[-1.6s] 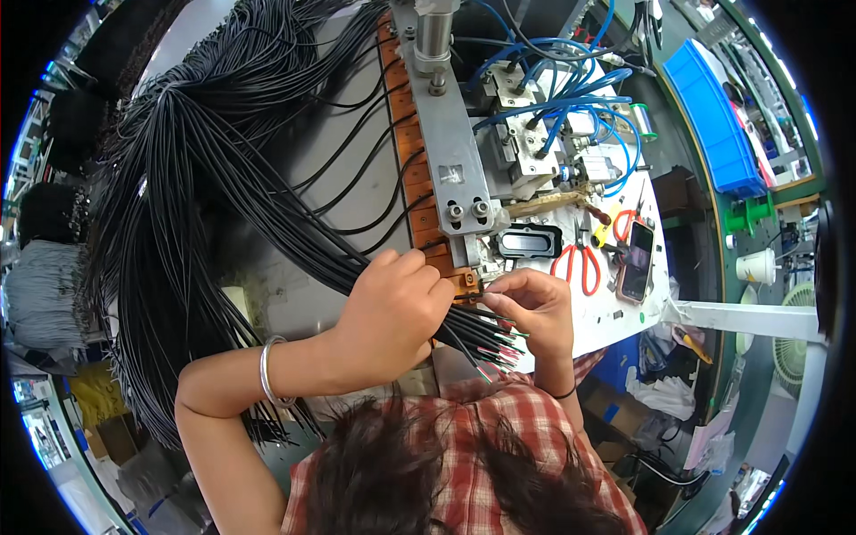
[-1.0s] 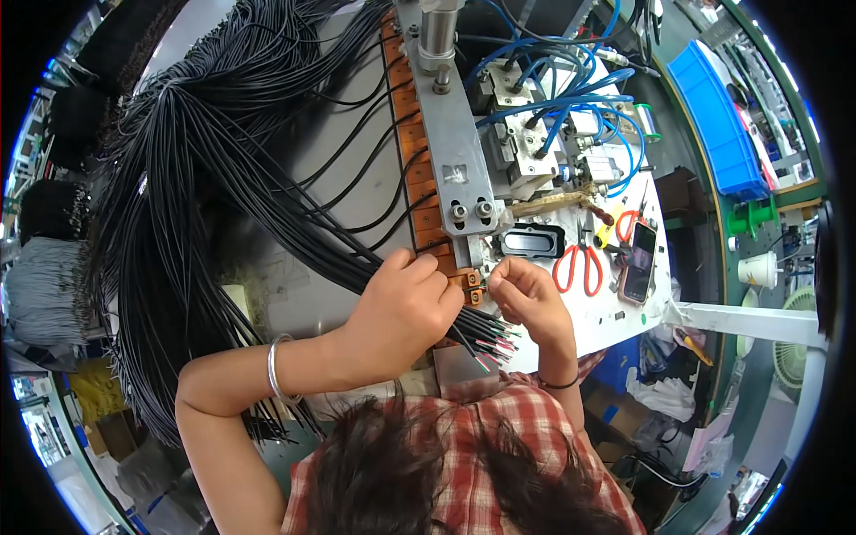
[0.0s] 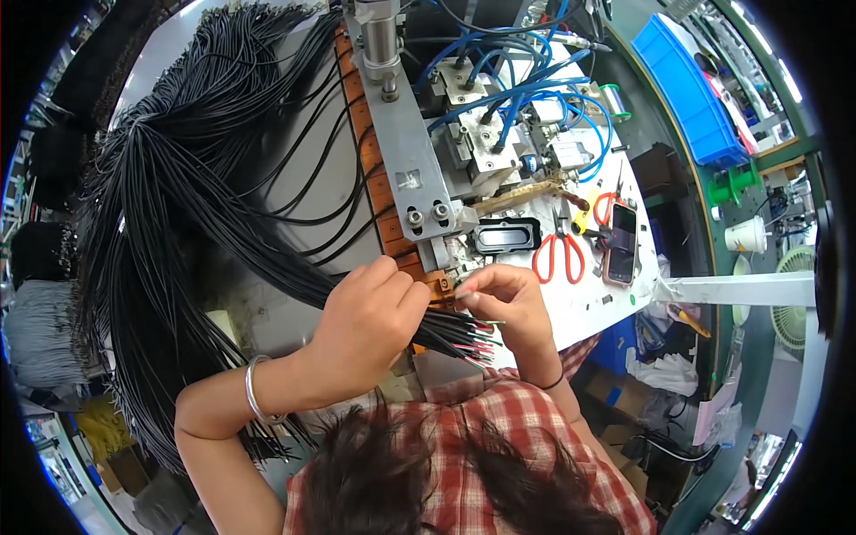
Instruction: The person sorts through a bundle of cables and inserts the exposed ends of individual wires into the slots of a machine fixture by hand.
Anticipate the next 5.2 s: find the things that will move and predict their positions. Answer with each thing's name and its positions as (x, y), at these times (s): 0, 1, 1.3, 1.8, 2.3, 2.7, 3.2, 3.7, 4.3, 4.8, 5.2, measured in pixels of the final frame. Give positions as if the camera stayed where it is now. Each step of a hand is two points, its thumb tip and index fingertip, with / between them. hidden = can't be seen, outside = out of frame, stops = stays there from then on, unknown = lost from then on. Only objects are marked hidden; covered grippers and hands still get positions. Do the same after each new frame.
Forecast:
right hand: (462, 294)/(461, 290) (468, 283)/(470, 278) (466, 289)/(467, 282) (466, 299)/(466, 294) (464, 277)/(469, 285) (467, 285)/(468, 277) (469, 292)/(468, 286) (469, 296)/(473, 296) (464, 279)/(470, 288) (464, 294)/(463, 281) (467, 291)/(467, 283)

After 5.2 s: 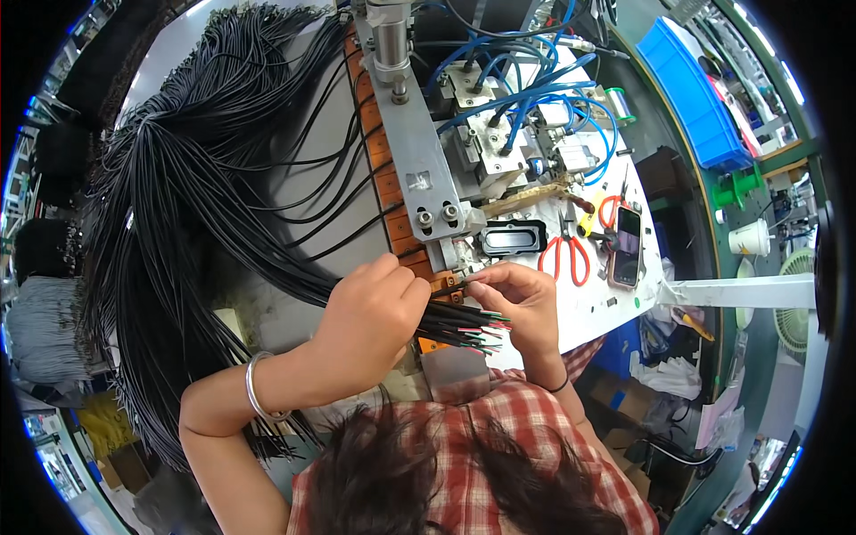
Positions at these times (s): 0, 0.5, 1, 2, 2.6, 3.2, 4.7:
bundle of black cables: (251, 243) (259, 246) (257, 248) (234, 222) (230, 227) (242, 229) (237, 233)
left hand: (400, 325)/(409, 312) (411, 325)/(416, 316) (410, 324)/(414, 319) (387, 296)/(409, 282) (386, 313)/(410, 290) (396, 317)/(415, 305) (402, 322)/(413, 313)
right hand: (473, 292)/(473, 285) (475, 291)/(481, 291) (469, 282)/(473, 289) (508, 266)/(505, 259) (464, 275)/(461, 271) (467, 287)/(469, 284) (476, 301)/(471, 298)

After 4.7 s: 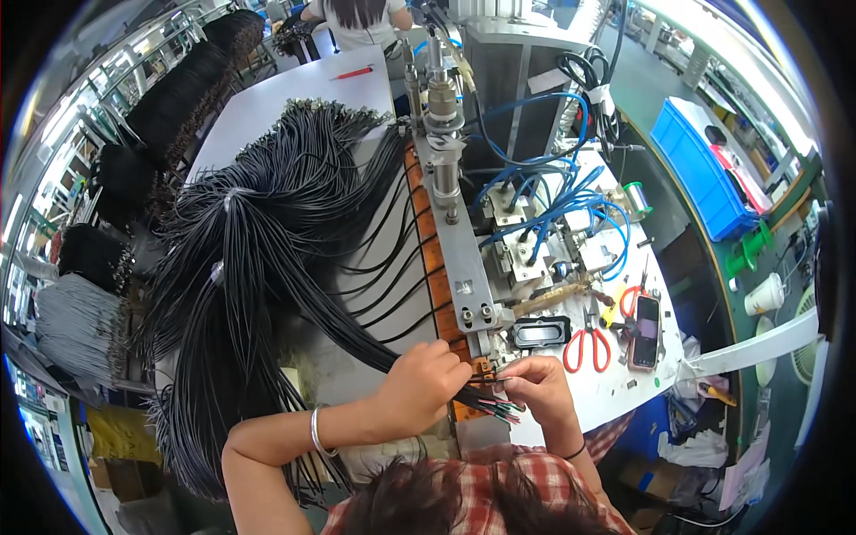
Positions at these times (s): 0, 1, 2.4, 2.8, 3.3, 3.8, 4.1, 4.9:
right hand: (505, 378)/(501, 376) (500, 362)/(503, 371) (502, 371)/(503, 368) (504, 372)/(505, 371) (501, 364)/(505, 370) stops

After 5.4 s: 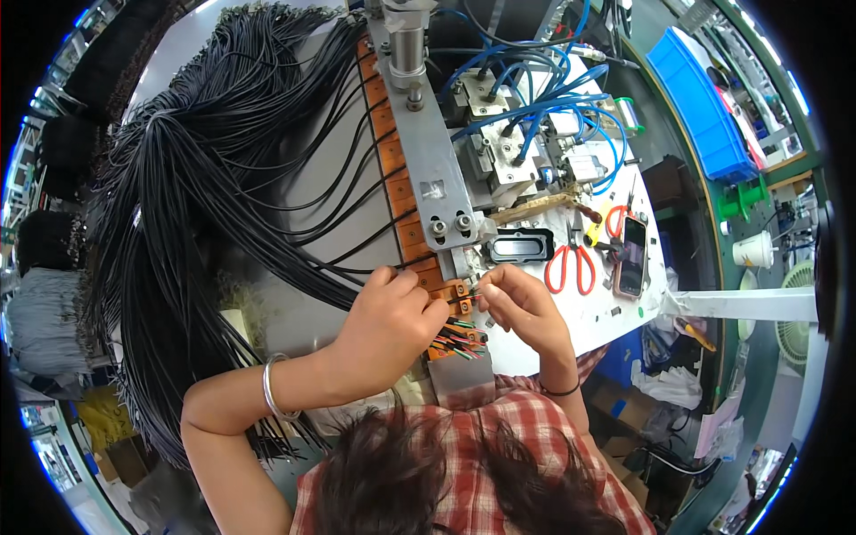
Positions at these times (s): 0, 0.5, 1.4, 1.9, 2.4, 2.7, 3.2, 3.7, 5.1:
right hand: (482, 289)/(484, 295) (476, 297)/(473, 285) (479, 298)/(474, 292) (479, 299)/(479, 295) (476, 291)/(482, 296) (476, 297)/(476, 290) (480, 308)/(476, 303) (477, 290)/(482, 292) (471, 298)/(469, 292)

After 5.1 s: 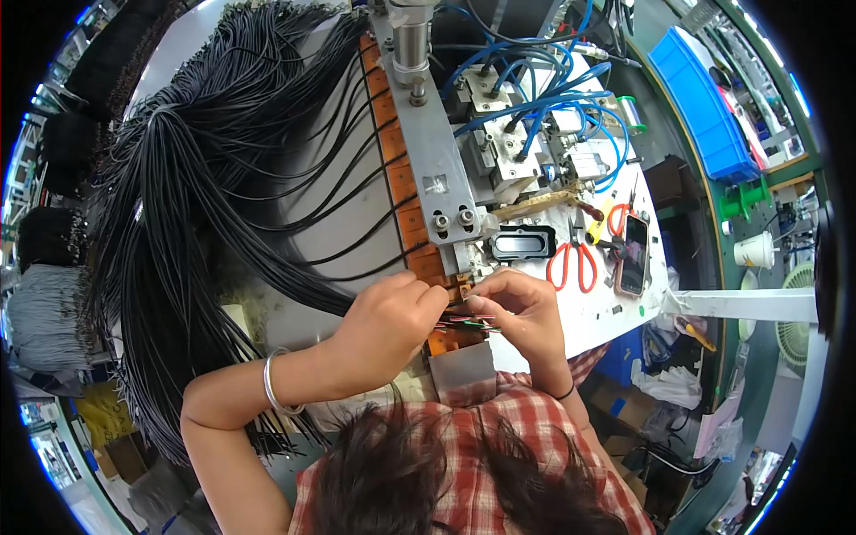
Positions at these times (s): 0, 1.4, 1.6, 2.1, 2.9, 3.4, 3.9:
left hand: (415, 330)/(435, 305) (412, 319)/(423, 315) (413, 316)/(421, 315) (414, 323)/(432, 301) (419, 327)/(439, 318) (414, 320)/(430, 310) (413, 320)/(429, 306)

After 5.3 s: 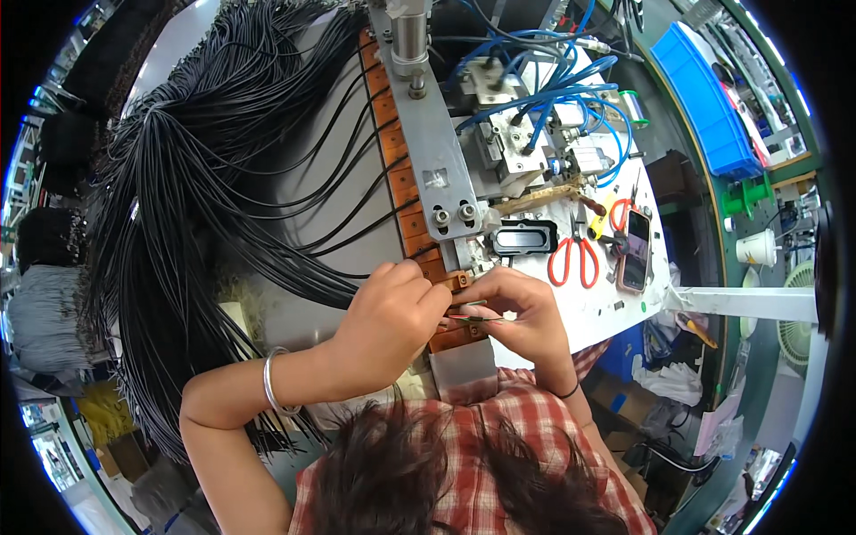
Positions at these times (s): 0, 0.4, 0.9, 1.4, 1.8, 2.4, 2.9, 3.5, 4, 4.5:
left hand: (427, 318)/(429, 313) (414, 317)/(427, 307) (416, 319)/(432, 310) (413, 315)/(423, 308) (415, 317)/(421, 313) (394, 333)/(403, 317) (414, 318)/(424, 308) (422, 323)/(433, 316) (412, 313)/(417, 311) (411, 316)/(421, 306)
right hand: (470, 300)/(473, 291) (488, 286)/(487, 283) (485, 296)/(489, 296) (481, 279)/(484, 290) (482, 278)/(487, 288) (493, 280)/(495, 278) (482, 285)/(481, 279) (487, 284)/(490, 291) (482, 288)/(486, 288) (483, 292)/(480, 286)

